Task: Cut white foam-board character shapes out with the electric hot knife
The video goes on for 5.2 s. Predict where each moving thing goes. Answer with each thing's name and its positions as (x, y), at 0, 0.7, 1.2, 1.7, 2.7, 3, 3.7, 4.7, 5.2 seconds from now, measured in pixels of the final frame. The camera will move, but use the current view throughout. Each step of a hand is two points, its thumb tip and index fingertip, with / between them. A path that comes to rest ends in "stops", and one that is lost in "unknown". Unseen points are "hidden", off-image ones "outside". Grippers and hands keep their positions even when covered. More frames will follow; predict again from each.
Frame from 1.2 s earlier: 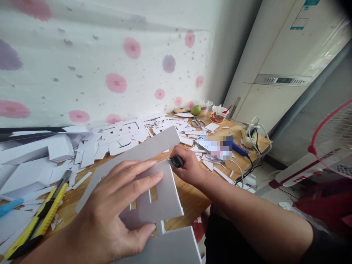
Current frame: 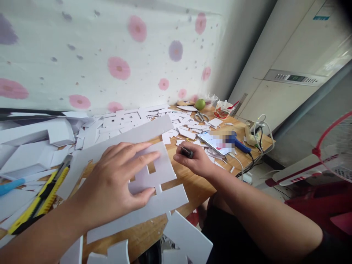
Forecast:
white foam-board character cutout: (136, 188) (133, 187) (131, 189) (132, 189) (131, 189) (128, 186) (132, 185) (129, 175) (130, 170)
black utility knife: (186, 153) (182, 174) (176, 174) (176, 175) (176, 178) (178, 173) (179, 175) (179, 168) (180, 159)
left hand: (146, 179)/(160, 156) (141, 177)/(155, 150) (139, 181)/(157, 152) (140, 182)/(158, 154) (140, 182)/(158, 154) (140, 179)/(156, 152) (142, 179)/(158, 150) (138, 168)/(149, 144) (140, 161)/(147, 143)
right hand: (171, 158)/(182, 159) (175, 169)/(176, 178) (172, 180)/(179, 183) (174, 184)/(181, 186) (174, 187)/(181, 186) (176, 181)/(182, 181) (173, 181)/(182, 183) (170, 175)/(178, 178) (165, 160)/(166, 156)

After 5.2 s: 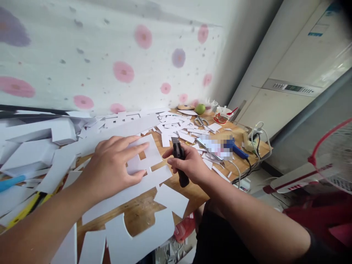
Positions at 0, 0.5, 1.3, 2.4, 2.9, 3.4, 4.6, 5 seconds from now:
white foam-board character cutout: (131, 170) (131, 170) (134, 186) (133, 187) (133, 187) (134, 184) (142, 180) (154, 184)
black utility knife: (180, 161) (177, 158) (199, 152) (184, 160) (187, 158) stops
left hand: (140, 162)/(148, 145) (139, 165)/(147, 147) (147, 177)/(151, 162) (64, 214)/(73, 204) (68, 250)/(73, 228) (78, 228)/(83, 214) (103, 177)/(108, 169) unknown
right hand: (165, 162)/(166, 158) (165, 159)/(169, 157) (191, 152)/(186, 144) (187, 167)/(181, 158) (171, 176)/(169, 170) (173, 186)/(168, 175) (167, 148)/(155, 135) (202, 173)/(197, 153)

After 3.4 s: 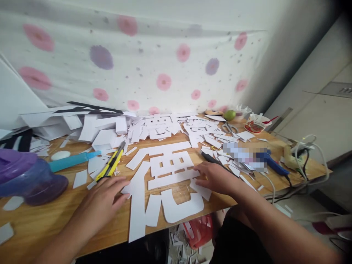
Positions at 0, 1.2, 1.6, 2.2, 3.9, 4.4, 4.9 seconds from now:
white foam-board character cutout: (164, 173) (169, 171) (179, 178) (163, 175) (155, 169) stops
left hand: (129, 192)/(130, 184) (148, 160)/(150, 155) unknown
right hand: (198, 182)/(193, 172) (195, 147)/(185, 134) (228, 176)/(224, 156) (214, 196)/(207, 182) (227, 148)/(223, 145) (214, 166)/(208, 163) (213, 167)/(210, 157)

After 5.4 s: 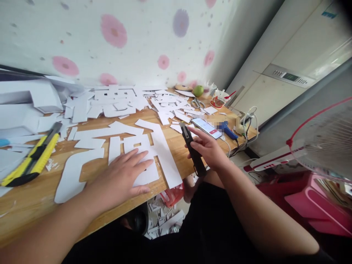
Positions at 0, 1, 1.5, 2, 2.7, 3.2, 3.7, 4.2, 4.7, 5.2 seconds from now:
white foam-board character cutout: (118, 158) (116, 158) (114, 151) (114, 150) (113, 154) stops
black utility knife: (193, 150) (202, 143) (186, 142) (190, 139) (190, 139) (192, 142) (194, 143) (194, 139) (198, 136) (190, 139)
left hand: (147, 187)/(150, 161) (166, 186)/(165, 158) (158, 179)/(159, 170) (166, 178)/(162, 166) (166, 186)/(163, 166) (165, 186)/(163, 165) (164, 184)/(164, 166) (164, 185)/(163, 167) stops
right hand: (189, 143)/(185, 130) (182, 145)/(179, 134) (168, 152)/(163, 142) (169, 149)/(169, 141) (165, 150)/(167, 148) (165, 151)/(169, 151) (167, 151)/(174, 154) (170, 150)/(176, 152) (173, 147)/(173, 147) (164, 150)/(165, 149)

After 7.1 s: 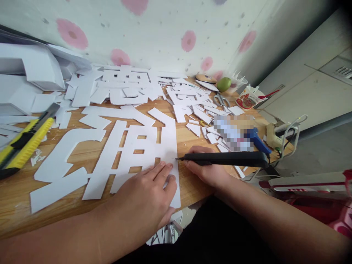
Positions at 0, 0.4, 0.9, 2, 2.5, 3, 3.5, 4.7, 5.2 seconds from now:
black utility knife: (223, 158) (240, 156) (236, 141) (235, 153) (217, 158) (214, 161) (209, 174) (267, 250) (225, 142)
left hand: (172, 201)/(173, 178) (174, 200)/(173, 178) (170, 202)/(171, 175) (163, 187)/(172, 161) (168, 199)/(175, 164) (166, 199)/(174, 163) (161, 186)/(174, 163) (162, 178)/(175, 161) (166, 197)/(169, 175)
right hand: (184, 161)/(189, 165) (197, 157)/(193, 151) (200, 147)/(199, 138) (194, 145)/(198, 139) (181, 147)/(185, 143) (178, 150)/(183, 145) (181, 162)/(179, 152) (211, 206)/(207, 196) (195, 152)/(195, 141)

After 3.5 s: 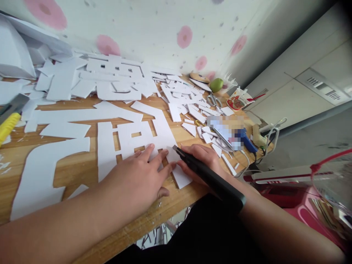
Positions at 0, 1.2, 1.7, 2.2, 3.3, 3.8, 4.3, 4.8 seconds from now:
black utility knife: (208, 176) (266, 247) (223, 144) (213, 142) (215, 143) (218, 148) stops
left hand: (157, 189)/(170, 164) (159, 181)/(171, 162) (163, 201)/(167, 178) (169, 208)/(171, 172) (167, 207)/(170, 174) (165, 205)/(170, 173) (165, 204)/(169, 172) (165, 208)/(169, 173)
right hand: (180, 164)/(177, 154) (211, 208)/(208, 198) (194, 154)/(193, 143) (186, 156)/(182, 146) (185, 157)/(179, 148) (188, 157)/(183, 150) (189, 157)/(185, 150) (189, 155)/(185, 147)

